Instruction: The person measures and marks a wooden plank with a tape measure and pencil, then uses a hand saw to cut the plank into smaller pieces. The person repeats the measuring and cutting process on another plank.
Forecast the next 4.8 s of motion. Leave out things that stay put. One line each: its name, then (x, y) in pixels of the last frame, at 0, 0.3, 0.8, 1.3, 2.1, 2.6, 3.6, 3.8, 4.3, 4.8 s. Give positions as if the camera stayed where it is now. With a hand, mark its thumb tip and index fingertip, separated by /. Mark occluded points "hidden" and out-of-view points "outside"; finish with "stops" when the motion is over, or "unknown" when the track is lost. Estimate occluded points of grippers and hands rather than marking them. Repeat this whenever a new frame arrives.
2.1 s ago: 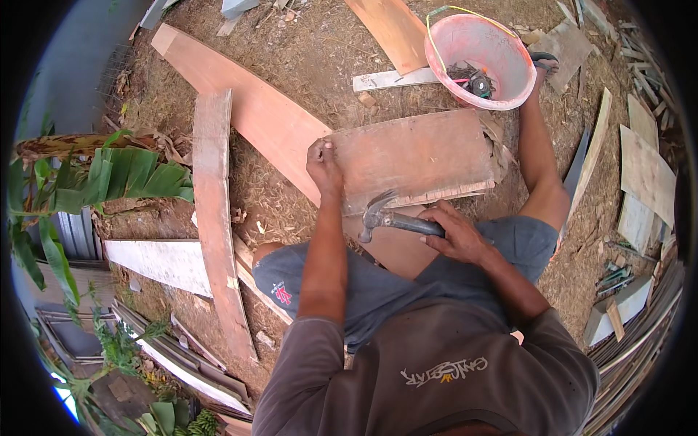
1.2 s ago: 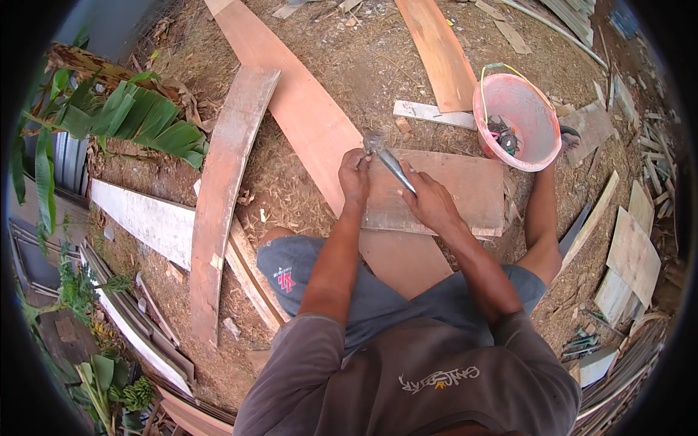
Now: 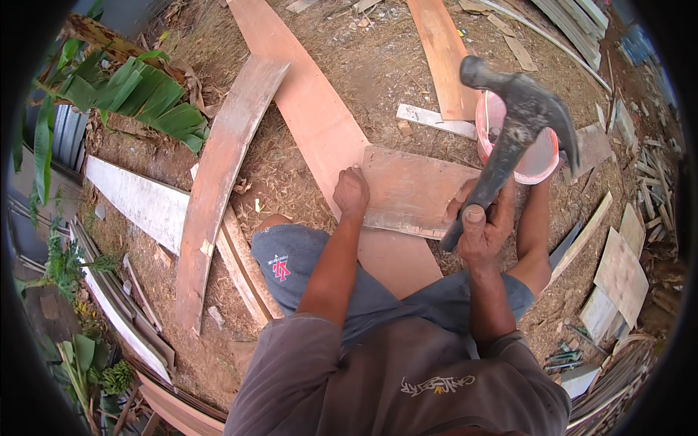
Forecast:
claw hammer: (504, 153) (401, 179) (406, 171) (471, 195) (417, 142) (422, 156) (444, 203) (465, 228) (479, 246) (479, 249)
short wooden panel with end batten: (425, 194) (433, 198) (438, 193) (440, 191) (437, 190) (435, 190) (422, 186) (415, 189) (372, 137) (343, 111)
left hand: (358, 166)/(355, 175) (357, 166)/(355, 176) (355, 167)/(355, 178) (356, 166)/(356, 177) (356, 165)/(356, 174) (355, 166)/(355, 174) (361, 162)/(356, 170) (381, 179)/(371, 180) (377, 164)/(357, 116) (339, 202)/(356, 164)
right hand: (469, 209)/(473, 172) (404, 201)/(417, 178) (403, 190)/(415, 178) (430, 195)/(433, 182) (426, 199)/(428, 190) (427, 203)/(436, 195) (443, 241)/(442, 243) (450, 256)/(452, 261) (464, 246)/(463, 250) (463, 246)/(461, 248)

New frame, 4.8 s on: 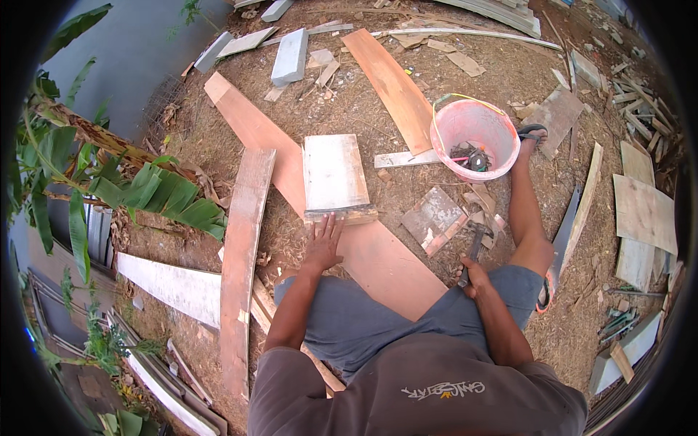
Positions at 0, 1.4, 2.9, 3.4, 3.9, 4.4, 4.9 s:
claw hammer: (473, 253) (472, 249) (445, 251) stops
short wooden panel with end batten: (336, 178) (299, 92) (314, 103) stops
left hand: (340, 251)/(343, 216) (333, 134)/(309, 109) (388, 236)/(377, 208) (393, 248)/(378, 215) (395, 247)/(380, 213) unknown
right hand: (462, 256)/(462, 260) (458, 258)/(456, 260) (435, 216)/(436, 211) (427, 153)/(431, 156) (442, 132)/(441, 138) (426, 134)/(435, 133) (440, 141)/(451, 137)

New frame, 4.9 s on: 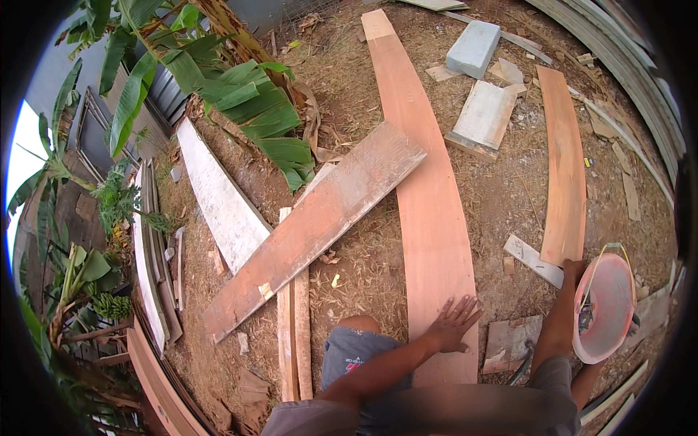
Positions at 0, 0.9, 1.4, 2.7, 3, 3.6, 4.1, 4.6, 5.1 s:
light orange plywood plank: (565, 161) (554, 161) (574, 273) (397, 285) (416, 296) (431, 286) (412, 267) (429, 285) (426, 276)
left hand: (465, 352)/(480, 310) (462, 350)/(476, 308) (488, 328)/(482, 290) (393, 321)/(389, 304) (410, 329)/(415, 327) (415, 289)/(411, 274) (408, 273)/(396, 254) (425, 283)/(406, 257) (422, 277)/(413, 254)
right hand: (568, 259)/(578, 261) (544, 246)/(550, 240) (522, 411)/(545, 398) (529, 326)/(550, 312) (541, 307)/(558, 291) (496, 429)/(508, 411) (514, 434)/(527, 420) outside outside

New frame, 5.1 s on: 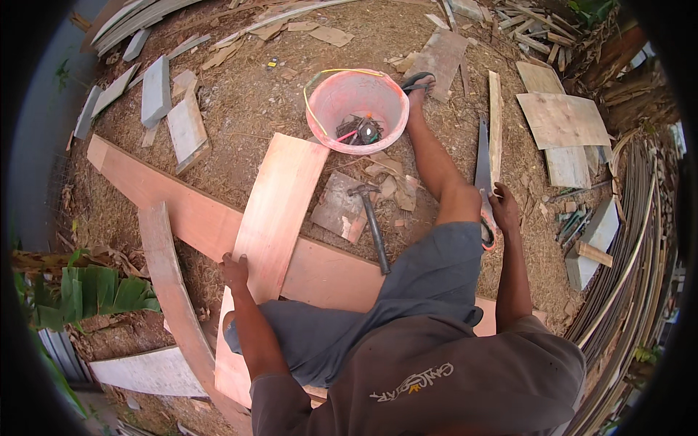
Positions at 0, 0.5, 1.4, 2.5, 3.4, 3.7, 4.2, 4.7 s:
light orange plywood plank: (262, 251) (266, 253) (263, 250) (260, 259) (262, 282) (258, 266) (129, 215) hidden
pink pencil: (347, 135) (347, 135) (347, 135) (347, 135) (358, 99) (408, 141) (434, 155) (412, 188)
small green string reel: (369, 132) (369, 132) hidden (357, 100) (359, 125) stops
left hand: (245, 256)/(226, 253) (269, 248)/(237, 238) (273, 250)/(240, 236) (262, 262)/(234, 252) (267, 319)/(277, 311) (236, 295)/(244, 285) (95, 304)/(99, 291) unknown
right hand: (491, 195)/(497, 183) (373, 124)/(370, 112) (362, 135)/(366, 119) (366, 117)/(367, 110) (354, 106)/(353, 100) (405, 135)/(399, 140) (430, 160)/(419, 163) (410, 192)/(401, 197)

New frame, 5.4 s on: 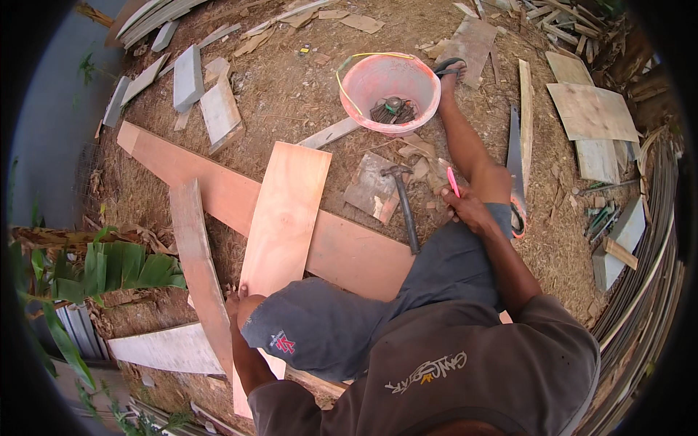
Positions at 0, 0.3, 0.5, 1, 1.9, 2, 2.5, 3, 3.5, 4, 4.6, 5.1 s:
light orange plywood plank: (275, 262) (286, 258) (287, 259) (290, 254) (299, 260) (297, 275) (309, 268) (262, 247) (265, 262) (288, 260) (304, 259) (304, 259)
weathered reddish-gray plank: (202, 283) (202, 283) (202, 283) (202, 283) (202, 283) (202, 283) (202, 283) (202, 283) (202, 283) (202, 283) (186, 296) (157, 265)
pink pencil: (454, 183) (430, 204) (415, 218) (417, 215) (424, 211) (427, 204) (416, 209) (441, 182) (446, 184) (446, 185) (411, 179) (353, 237)
left hand: (244, 284)/(243, 297) (261, 285)/(261, 299) (268, 285)/(266, 294) (263, 290)/(262, 294) (269, 296)/(261, 294) (283, 311)/(271, 309) (307, 344)/(317, 331) (251, 354)/(260, 342) (261, 344)/(272, 337) (318, 327)/(329, 332) (209, 249)/(211, 258) (206, 213)/(196, 211)
right hand: (443, 191)/(437, 197) (421, 213)/(422, 220) (409, 227)/(413, 236) (409, 222)/(416, 229) (419, 218)/(415, 221) (421, 210)/(416, 213) (409, 207)/(406, 211) (433, 183)/(422, 185) (437, 187)/(429, 188) (440, 189)/(433, 192) (414, 184)/(414, 188) (348, 239)/(348, 236)

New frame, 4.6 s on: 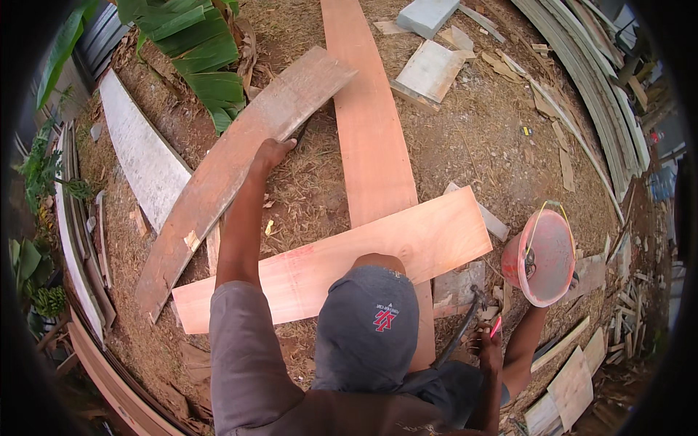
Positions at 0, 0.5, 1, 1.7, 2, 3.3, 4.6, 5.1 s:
weathered reddish-gray plank: (227, 166) (244, 102) stops
pink pencil: (495, 328) (414, 308) (408, 301) (400, 290) (448, 315) (482, 176) (479, 180) (431, 215)
orange tape measure: hidden (316, 102) (309, 126) (294, 191) (408, 325) (305, 263) (295, 262) (293, 266)
left hand: (290, 144)/(277, 148) (319, 111)/(314, 97) (322, 110)/(313, 101) (307, 168)/(285, 141) (412, 345)/(406, 281) (320, 257)/(315, 246) (293, 248)/(291, 246) (293, 248)/(291, 246)
right hand: (489, 330)/(480, 326) (408, 303)/(410, 300) (392, 318)/(395, 313) (400, 292)/(402, 287) (435, 323)/(427, 305) (467, 180)/(470, 186) (468, 185)/(475, 188) (428, 204)/(414, 215)

